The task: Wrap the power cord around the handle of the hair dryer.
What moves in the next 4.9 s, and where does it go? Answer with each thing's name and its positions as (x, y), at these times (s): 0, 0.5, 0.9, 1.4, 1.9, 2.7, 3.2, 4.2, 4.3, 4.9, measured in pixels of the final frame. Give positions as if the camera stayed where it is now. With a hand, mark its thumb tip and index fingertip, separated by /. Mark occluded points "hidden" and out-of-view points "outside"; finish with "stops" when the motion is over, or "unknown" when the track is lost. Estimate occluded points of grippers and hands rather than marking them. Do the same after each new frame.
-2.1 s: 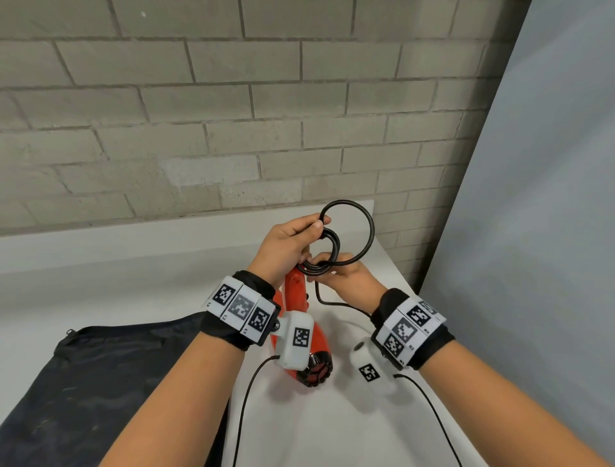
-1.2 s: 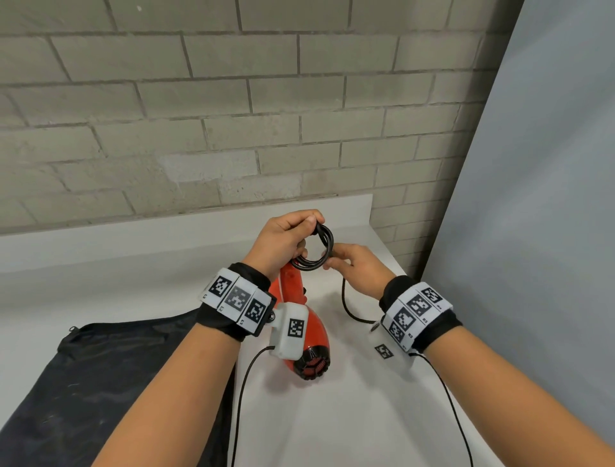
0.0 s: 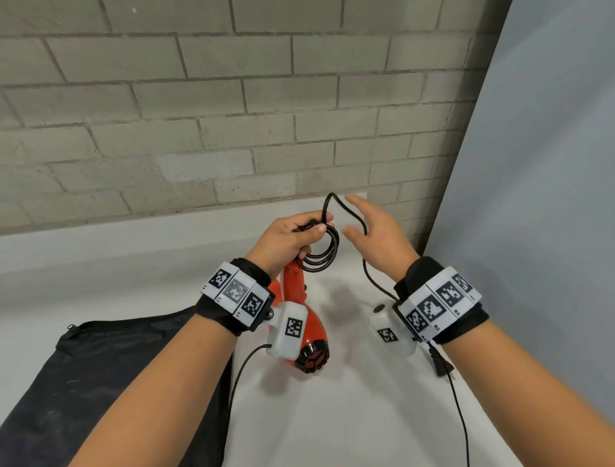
black power cord: (320, 246) (323, 250) (320, 248) (315, 245) (312, 241) (311, 243) (311, 242) (308, 244) stops
left hand: (323, 227)/(332, 216) (325, 227)/(335, 218) (320, 225)/(330, 212) (309, 221)/(318, 212) (311, 216)/(322, 212) (307, 220)/(319, 210) (307, 219)/(320, 206) (300, 217)/(314, 221) stops
right hand: (342, 225)/(342, 194) (399, 350)/(406, 342) (366, 291)/(367, 285) (327, 243)/(333, 230) (307, 240)/(316, 234) (302, 244)/(315, 229) (320, 257)/(336, 277) (330, 278)/(318, 275) (314, 266)/(304, 251) (312, 263)/(305, 252)

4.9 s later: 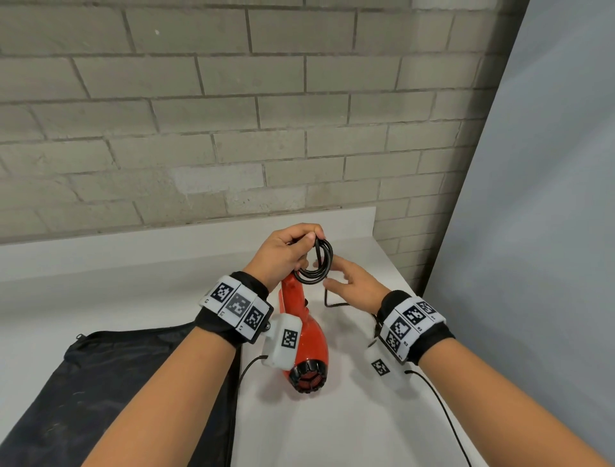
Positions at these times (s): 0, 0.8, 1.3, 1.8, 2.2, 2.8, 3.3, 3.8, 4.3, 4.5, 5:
red hair dryer: (303, 332) (304, 336) (307, 334) (308, 331) (310, 330) (307, 330) (311, 331) stops
black power cord: (316, 262) (321, 269) (321, 261) (327, 259) (329, 255) (325, 235) (328, 235) (338, 240) (338, 243) (335, 239) (333, 237)
left hand: (312, 235)/(325, 239) (323, 245)/(337, 247) (322, 237)/(333, 235) (326, 234)/(339, 231) (322, 231)/(338, 227) (313, 210)/(333, 205) (316, 211)/(335, 206) (327, 218)/(343, 214) (325, 219)/(343, 215) (320, 217)/(340, 212) (320, 211)/(339, 202)
right hand: (323, 278)/(316, 267) (342, 226)/(337, 228) (371, 325)/(407, 308) (372, 287)/(372, 291) (373, 244)/(385, 236) (334, 242)/(352, 230) (342, 225)/(358, 224) (335, 240)/(348, 238) (331, 245)/(328, 222) (348, 272)/(345, 276) (336, 270)/(321, 250)

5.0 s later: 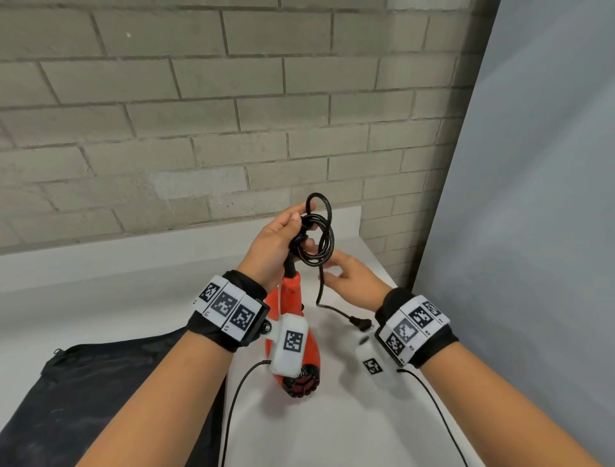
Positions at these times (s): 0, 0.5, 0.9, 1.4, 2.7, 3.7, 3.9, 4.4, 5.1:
black power cord: (314, 239) (302, 250) (311, 256) (313, 265) (301, 243) (305, 242) (296, 237) (312, 246) (312, 261)
left hand: (299, 213)/(318, 204) (293, 216)/(309, 224) (315, 233)/(319, 229) (323, 241)/(331, 236) (292, 215)/(303, 211) (291, 211)/(309, 216) (278, 210)/(290, 205) (304, 220)/(315, 218) (323, 240)/(330, 236)
right hand: (319, 272)/(304, 252) (328, 266)/(319, 274) (318, 257)/(308, 263) (333, 218)/(327, 221) (358, 231)/(359, 228) (312, 260)/(310, 254) (355, 302)/(354, 306) (316, 262)/(309, 277) (364, 195)/(358, 206)

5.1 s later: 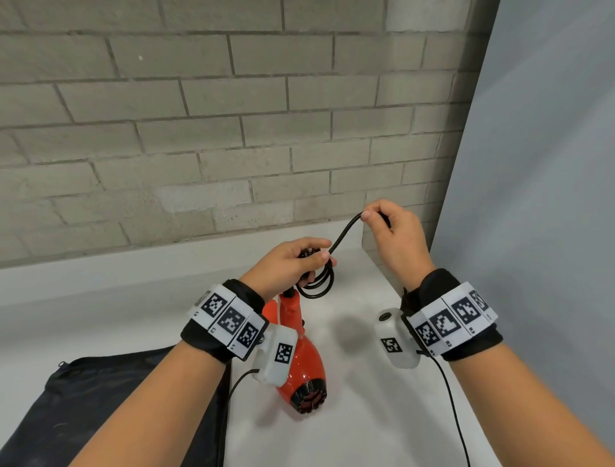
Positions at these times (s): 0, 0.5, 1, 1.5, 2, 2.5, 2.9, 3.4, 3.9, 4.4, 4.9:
black power cord: (316, 272) (304, 259) (305, 253) (311, 255) (323, 261) (309, 252) (318, 260) (317, 271) (320, 272) (304, 256) (306, 256)
left hand: (326, 252)/(333, 248) (297, 228)/(313, 231) (290, 223)/(307, 224) (296, 223)/(315, 228) (309, 227)/(331, 240) (292, 224)/(310, 227) (310, 228)/(324, 230) (323, 250)/(331, 242) (329, 249)/(340, 245) (295, 229)/(308, 228) (295, 228)/(310, 230)
right hand: (366, 208)/(360, 219) (368, 292)/(367, 297) (385, 242)/(382, 244) (328, 250)/(333, 254) (322, 253)/(328, 236) (337, 289)/(335, 302) (320, 287)/(306, 273) (359, 240)/(351, 248) (364, 225)/(355, 229) (372, 295)/(369, 295) (320, 253)/(327, 246)

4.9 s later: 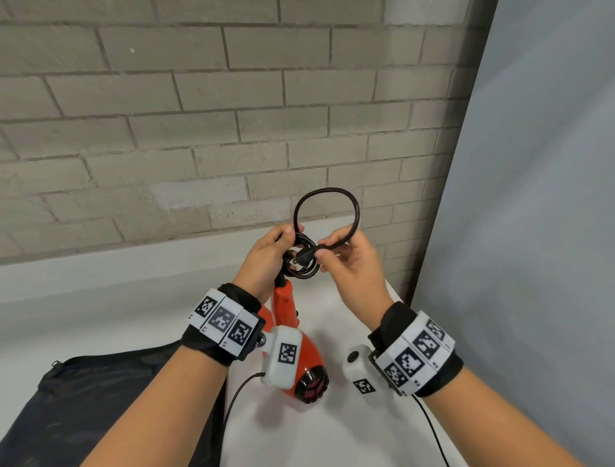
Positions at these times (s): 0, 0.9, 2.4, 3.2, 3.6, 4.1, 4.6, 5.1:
black power cord: (303, 254) (306, 257) (315, 259) (318, 264) (318, 269) (306, 254) (312, 253) (307, 255)
left hand: (291, 226)/(307, 228) (297, 226)/(314, 234) (306, 230)/(326, 232) (319, 237)/(324, 242) (329, 245)/(337, 239) (303, 224)/(315, 225) (304, 220)/(317, 226) (303, 222)/(318, 230)
right hand: (316, 251)/(324, 244) (309, 261)/(304, 258) (322, 275)/(314, 288) (356, 218)/(350, 221) (354, 216)/(349, 219) (369, 275)/(360, 279) (333, 244)/(334, 241) (313, 263)/(311, 264)

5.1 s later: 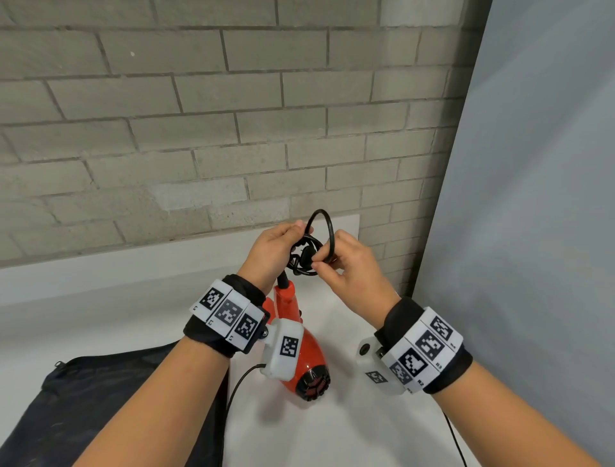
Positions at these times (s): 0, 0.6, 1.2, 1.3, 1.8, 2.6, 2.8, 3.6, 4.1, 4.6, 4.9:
black power cord: (307, 253) (326, 258) (318, 257) (321, 261) (324, 260) (321, 256) stops
left hand: (303, 221)/(317, 229) (324, 226)/(342, 238) (319, 221)/(325, 230) (331, 235)/(330, 236) (335, 244)/(337, 235) (317, 227)/(326, 228) (319, 228)/(329, 230) (324, 229)/(327, 233) (320, 228)/(331, 239) (324, 226)/(333, 238) (327, 226)/(331, 241)
right hand: (313, 261)/(310, 261) (327, 254)/(329, 240) (333, 265)/(327, 277) (344, 256)/(335, 259) (375, 207)/(369, 206) (342, 249)/(345, 242) (336, 242)/(341, 235) (336, 244)/(342, 238) (332, 244)/(342, 243) (328, 244)/(338, 246) (314, 256)/(330, 261)

